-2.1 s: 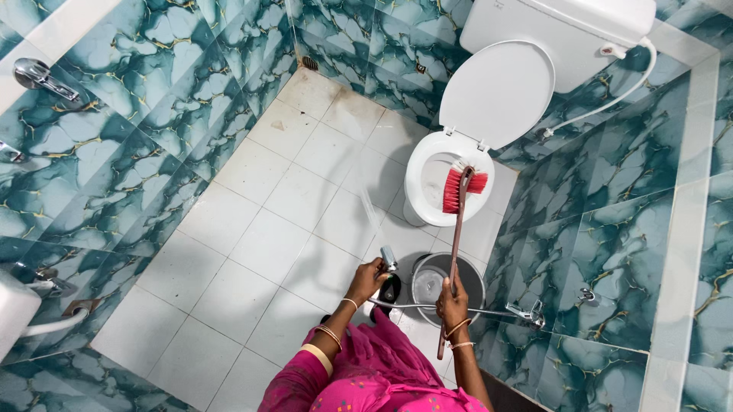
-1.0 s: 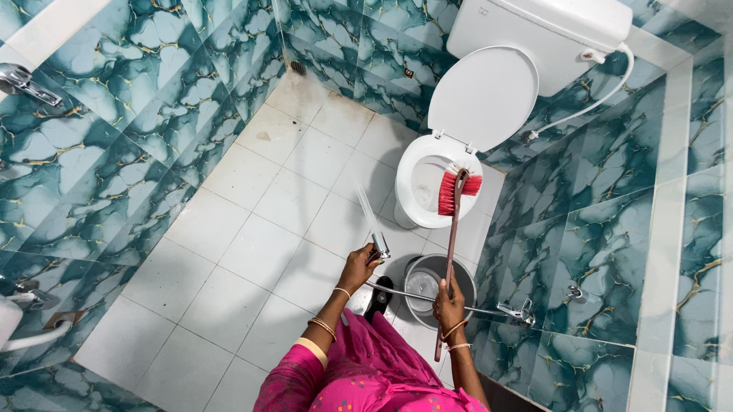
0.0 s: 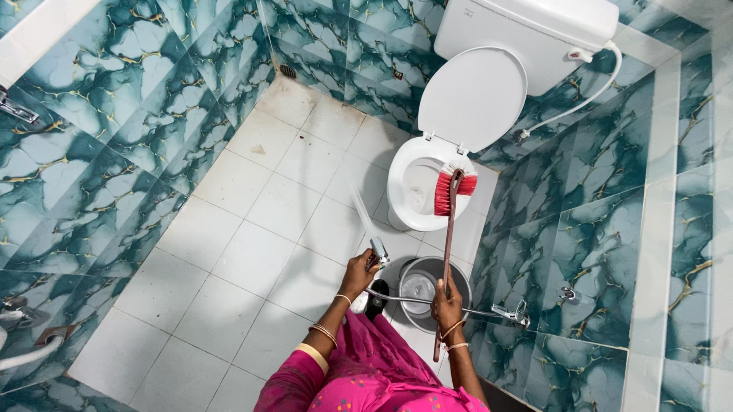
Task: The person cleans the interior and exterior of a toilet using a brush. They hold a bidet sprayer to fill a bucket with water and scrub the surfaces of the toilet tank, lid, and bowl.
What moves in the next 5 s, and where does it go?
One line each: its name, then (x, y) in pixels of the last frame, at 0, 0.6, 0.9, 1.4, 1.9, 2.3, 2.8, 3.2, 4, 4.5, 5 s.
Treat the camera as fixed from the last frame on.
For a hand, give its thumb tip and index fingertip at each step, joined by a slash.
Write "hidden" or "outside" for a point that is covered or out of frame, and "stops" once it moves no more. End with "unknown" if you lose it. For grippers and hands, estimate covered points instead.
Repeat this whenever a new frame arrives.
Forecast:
red toilet brush: (450, 225) (449, 227) (448, 229) (441, 222) (460, 201) (490, 187) (543, 88) (568, 42) (509, 9) (574, 50) (552, 37)
chrome bidet sprayer with hose: (378, 254) (382, 259) (380, 264) (366, 248) (392, 230) (422, 211) (451, 176) (443, 154) (430, 140) (424, 149) (429, 153)
left hand: (380, 266)/(374, 256) (384, 273)/(378, 263) (383, 281)/(377, 274) (374, 264)/(366, 256) (401, 247)/(395, 235) (430, 229)/(425, 217) (458, 192)/(452, 179) (451, 172)/(446, 163) (435, 155)/(436, 148) (430, 162)/(428, 160) (436, 166)/(432, 164)
right hand: (438, 281)/(445, 267) (436, 283)/(444, 268) (435, 286)/(444, 271) (430, 277)/(439, 263) (449, 253)/(454, 241) (479, 235)/(485, 224) (529, 140)/(547, 125) (548, 61)/(547, 73) (495, 52)/(504, 46) (549, 77)/(543, 87) (534, 66)/(534, 76)

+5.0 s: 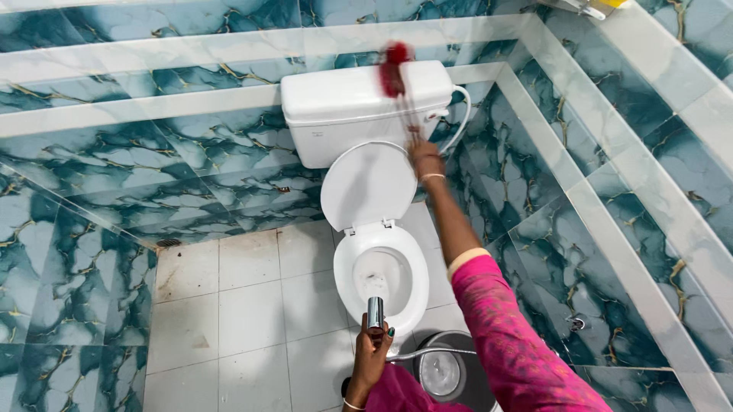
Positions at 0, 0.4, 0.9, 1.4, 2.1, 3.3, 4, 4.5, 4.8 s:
red toilet brush: (404, 105) (330, 122) (407, 132) (446, 127) (449, 114) (326, 124) (309, 114) (399, 102) (302, 126)
chrome bidet sprayer with hose: (374, 317) (373, 314) (359, 323) (363, 324) (369, 325) (370, 323) (371, 323) (365, 325) (375, 332)
left hand: (391, 330)/(385, 325) (390, 327)/(385, 320) (376, 334)/(371, 325) (369, 336)/(375, 329) (381, 337)/(381, 331) (380, 334)/(380, 329) (383, 335)/(382, 330) (376, 339)/(373, 326) (388, 346)/(384, 338)
right hand: (407, 140)/(412, 144) (363, 176)/(367, 152) (399, 189)/(410, 171) (437, 172)/(454, 154) (443, 152)/(453, 141) (354, 164)/(357, 145) (338, 153)/(341, 133) (404, 141)/(407, 143) (331, 168)/(332, 145)

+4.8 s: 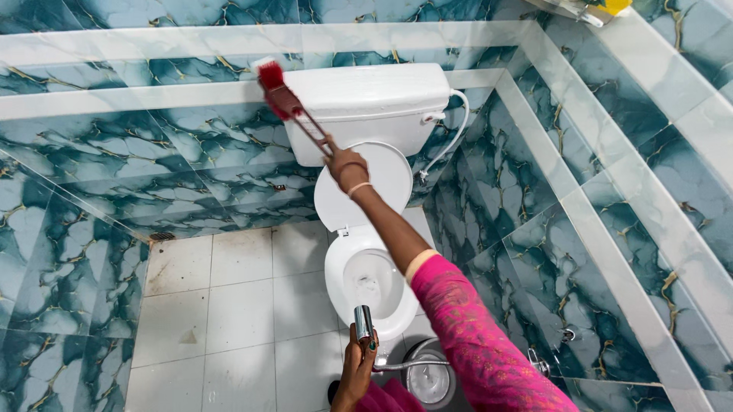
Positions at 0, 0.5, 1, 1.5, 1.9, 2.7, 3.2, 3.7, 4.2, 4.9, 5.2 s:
red toilet brush: (300, 117) (417, 97) (440, 93) (301, 118) (432, 135) (439, 142) (374, 118) (400, 110) (446, 97) (382, 91) (431, 95)
chrome bidet sprayer with hose: (363, 325) (353, 327) (358, 331) (357, 329) (342, 336) (344, 332) (352, 327) (367, 321) (361, 321) (364, 329) (369, 328)
left hand: (374, 339)/(371, 332) (364, 338)/(366, 336) (367, 342)/(370, 339) (368, 341)/(370, 338) (351, 346)/(353, 345) (354, 343)/(357, 336) (361, 337)/(364, 330) (376, 330)/(379, 330) (370, 328)/(370, 322) (373, 338)/(374, 330) (381, 341)/(377, 331)
right hand: (328, 160)/(330, 137) (417, 130)/(419, 137) (440, 128)/(447, 124) (336, 164)/(335, 139) (437, 192)/(450, 166) (479, 180)/(470, 155) (397, 165)/(401, 139) (405, 158)/(418, 137) (447, 134)/(459, 118) (398, 131)/(400, 119) (427, 131)/(434, 114)

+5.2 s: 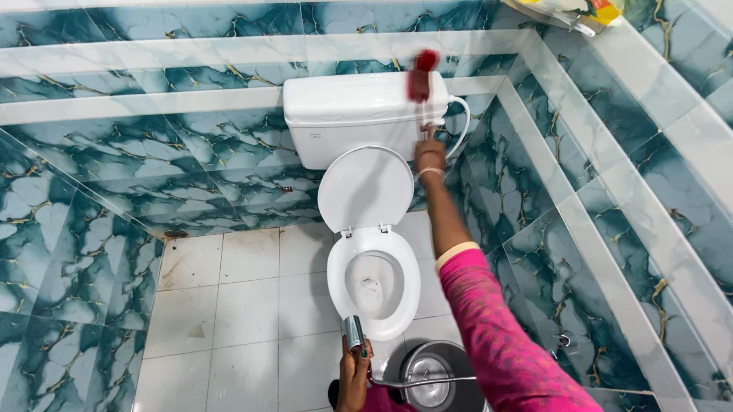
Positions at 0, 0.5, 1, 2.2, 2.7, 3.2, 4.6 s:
red toilet brush: (423, 108) (368, 119) (444, 167) (370, 174) (350, 176) (367, 186) (348, 169)
chrome bidet sprayer with hose: (354, 335) (362, 346) (349, 356) (337, 358) (338, 353) (342, 351) (330, 338)
left hand: (365, 348)/(363, 338) (372, 357)/(368, 350) (358, 367)/(357, 358) (349, 363)/(348, 355) (347, 362)/(346, 356) (351, 363)/(345, 354) (338, 346)/(343, 341)
right hand: (418, 142)/(426, 125) (377, 158)/(386, 162) (421, 193)/(427, 189) (362, 186)/(354, 191) (343, 189)/(334, 194) (374, 217)/(374, 210) (371, 182)/(360, 162)

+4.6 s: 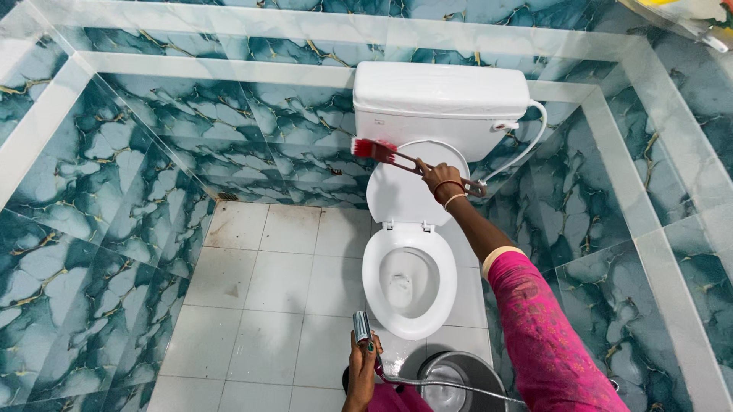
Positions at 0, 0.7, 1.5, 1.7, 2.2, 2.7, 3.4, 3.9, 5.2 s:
red toilet brush: (404, 161) (427, 143) (476, 159) (527, 163) (388, 118) (487, 114) (470, 107) (510, 112) (463, 104)
chrome bidet sprayer with hose: (362, 330) (357, 327) (371, 321) (364, 318) (374, 318) (363, 311) (381, 318) (375, 314) (370, 316)
left hand: (369, 339)/(374, 335) (365, 338)/(369, 330) (377, 330)/(383, 326) (369, 329)/(376, 324) (381, 331)/(386, 324) (370, 323)/(376, 314) (393, 332)/(391, 320) (385, 329)/(386, 318) (381, 329)/(380, 317)
right hand: (425, 178)/(418, 156) (460, 173)/(454, 147) (502, 200)/(502, 172) (535, 214)/(551, 191) (405, 157)/(412, 138) (480, 149)/(496, 138) (464, 144)/(474, 135) (501, 145)/(519, 133) (466, 141)/(478, 129)

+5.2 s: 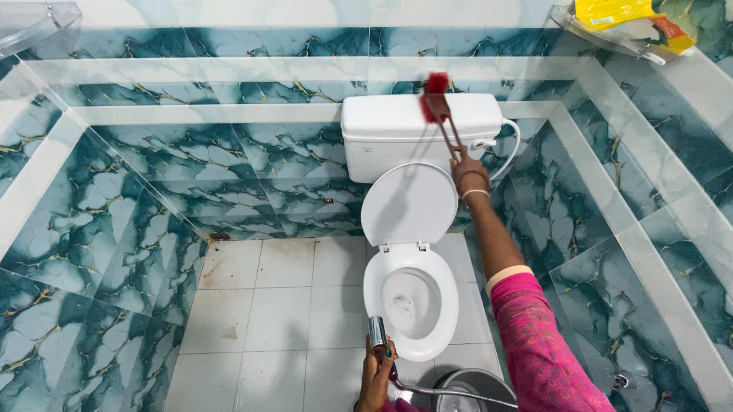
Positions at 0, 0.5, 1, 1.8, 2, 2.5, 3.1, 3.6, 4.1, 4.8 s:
red toilet brush: (446, 126) (367, 129) (450, 137) (483, 131) (446, 125) (415, 125) (353, 137) (480, 142) (432, 164) (400, 144)
chrome bidet sprayer with hose: (378, 335) (379, 335) (367, 337) (368, 338) (366, 338) (353, 348) (365, 341) (373, 346) (361, 354) (364, 352)
left hand: (390, 348)/(388, 336) (393, 349)/(390, 337) (379, 348)/(380, 341) (381, 350)/(383, 341) (378, 349)/(380, 342) (363, 357)/(366, 350) (378, 352)/(377, 343) (386, 359)/(385, 351) (372, 364)/(371, 357) (374, 362)/(375, 356)
right hand: (453, 160)/(462, 147) (378, 162)/(387, 143) (456, 182)/(468, 166) (474, 166)/(494, 154) (436, 157)/(456, 145) (423, 161)/(433, 147) (371, 171)/(376, 151) (468, 183)/(486, 170) (435, 217)/(449, 197) (414, 192)/(423, 171)

